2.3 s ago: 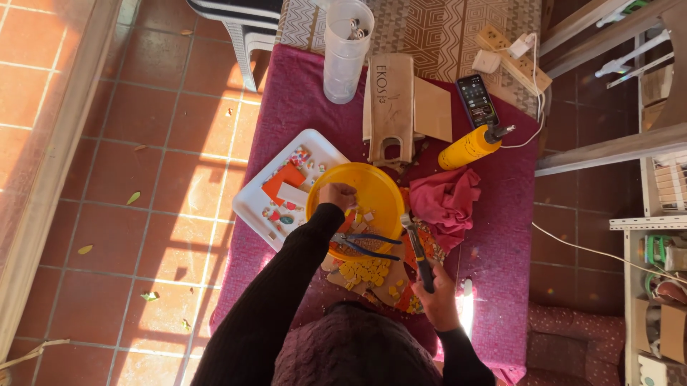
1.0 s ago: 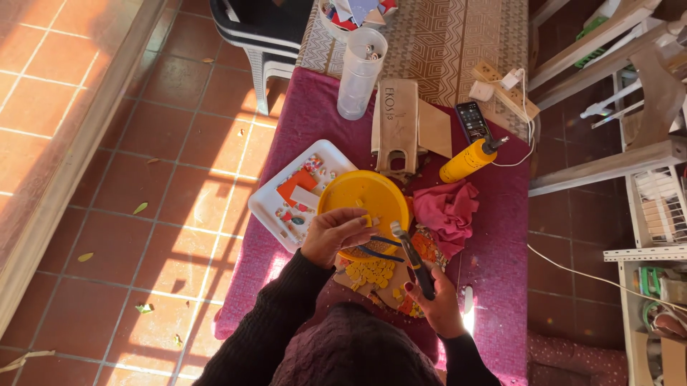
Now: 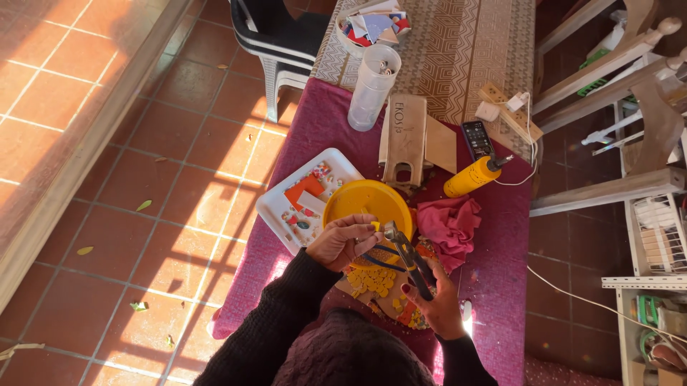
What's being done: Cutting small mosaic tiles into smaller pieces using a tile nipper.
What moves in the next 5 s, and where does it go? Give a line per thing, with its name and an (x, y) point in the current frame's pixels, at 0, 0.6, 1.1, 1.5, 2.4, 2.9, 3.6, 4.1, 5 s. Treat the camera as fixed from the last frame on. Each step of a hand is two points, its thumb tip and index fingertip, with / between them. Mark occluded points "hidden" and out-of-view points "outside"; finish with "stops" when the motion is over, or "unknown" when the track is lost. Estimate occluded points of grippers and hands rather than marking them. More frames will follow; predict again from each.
small yellow tile piece: (375, 226) (382, 226) (383, 222) (384, 220) (381, 216) (387, 219) stops
left hand: (366, 230)/(371, 220) (373, 230)/(378, 221) (376, 226)/(380, 220) (376, 224)/(379, 218) (380, 220)/(385, 210) stops

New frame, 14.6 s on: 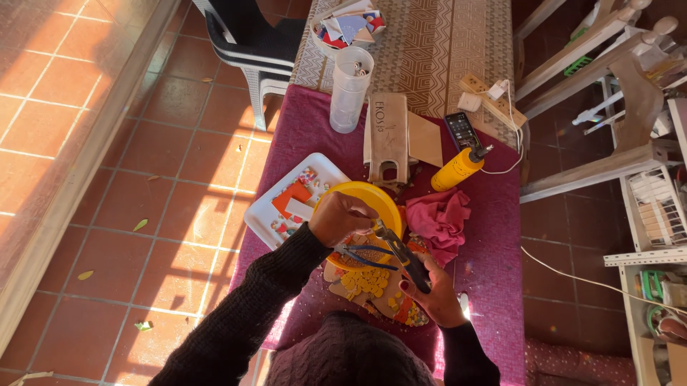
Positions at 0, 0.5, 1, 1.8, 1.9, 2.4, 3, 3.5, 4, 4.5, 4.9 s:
tile nipper with black and yellow handles: (401, 253) (402, 252) (408, 250) (403, 253) (403, 253) (405, 256) (418, 247) (455, 258) (464, 250) (432, 253) (394, 247)
left hand: (369, 228)/(375, 220) (369, 226)/(376, 219) (368, 223)/(377, 215) (372, 227)/(378, 218) (373, 226)/(379, 219) (373, 227)/(379, 220) (361, 211)/(365, 205) (354, 213)/(354, 211) (368, 224)/(362, 225) (363, 209)/(367, 206) (357, 215)/(361, 207)
right hand: (399, 286)/(406, 259) (399, 285)/(406, 258) (405, 282)/(410, 259) (400, 285)/(407, 255) (401, 286)/(407, 257) (402, 286)/(406, 267) (412, 279)/(421, 258) (439, 282)/(440, 277) (442, 272)/(435, 266) (421, 270)/(420, 260) (392, 268)/(397, 251)

